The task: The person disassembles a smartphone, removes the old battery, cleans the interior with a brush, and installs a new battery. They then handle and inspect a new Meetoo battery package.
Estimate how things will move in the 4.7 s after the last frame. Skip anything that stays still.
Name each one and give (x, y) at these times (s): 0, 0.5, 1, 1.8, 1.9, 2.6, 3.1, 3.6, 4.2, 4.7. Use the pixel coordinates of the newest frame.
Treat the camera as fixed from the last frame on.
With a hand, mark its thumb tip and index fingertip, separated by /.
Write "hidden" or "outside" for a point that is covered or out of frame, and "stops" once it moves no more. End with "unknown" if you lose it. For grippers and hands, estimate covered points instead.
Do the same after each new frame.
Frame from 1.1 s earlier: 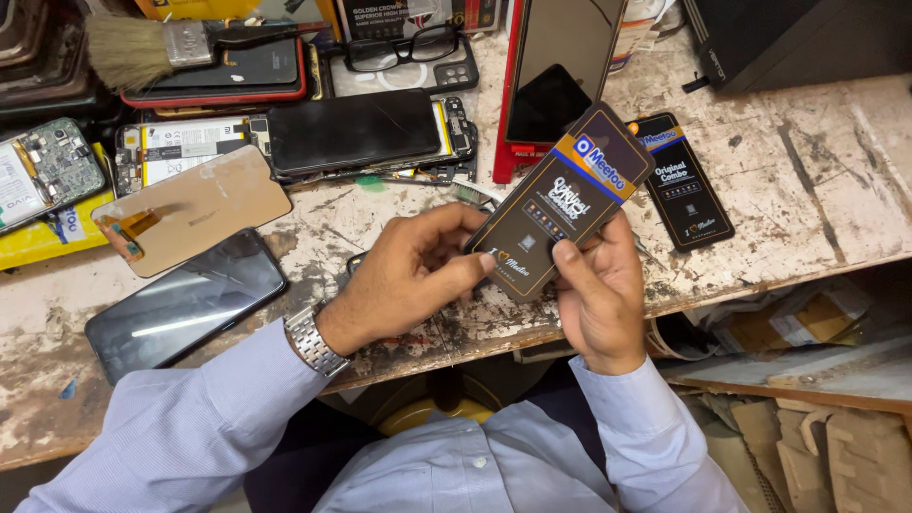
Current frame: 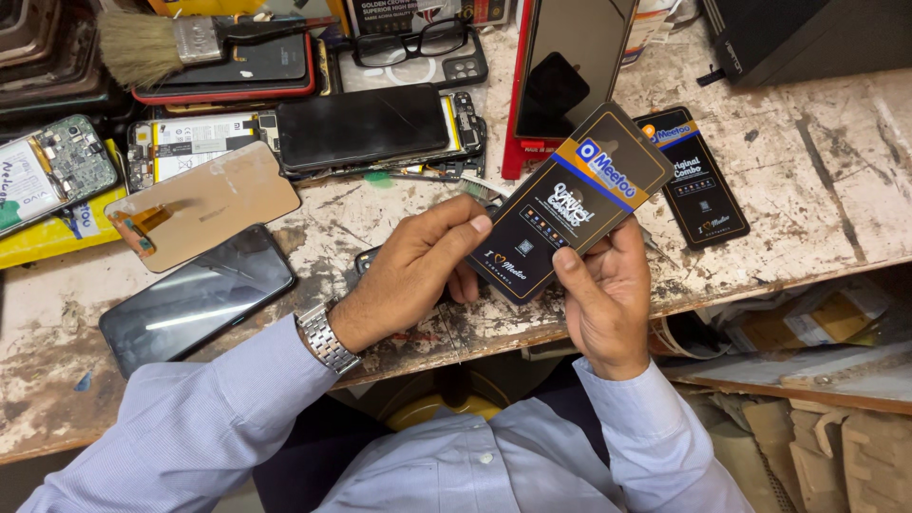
left hand: (482, 222)/(491, 249) (485, 239)/(487, 250) (491, 236)/(482, 252) (485, 227)/(487, 251) (480, 223)/(487, 249) (482, 228)/(490, 247) (488, 238)/(490, 248) (488, 228)/(488, 251) (482, 226)/(487, 249) (492, 240)/(487, 249)

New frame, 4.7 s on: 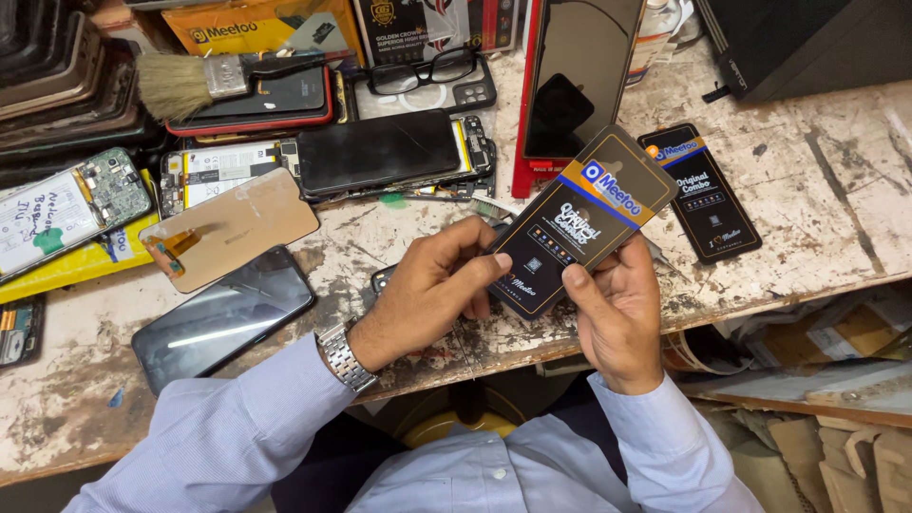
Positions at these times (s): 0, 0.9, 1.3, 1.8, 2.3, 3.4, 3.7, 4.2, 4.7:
left hand: (502, 260)/(497, 268) (499, 258)/(498, 241) (494, 247)/(492, 243) (504, 257)/(501, 241) (494, 250)/(497, 245) stops

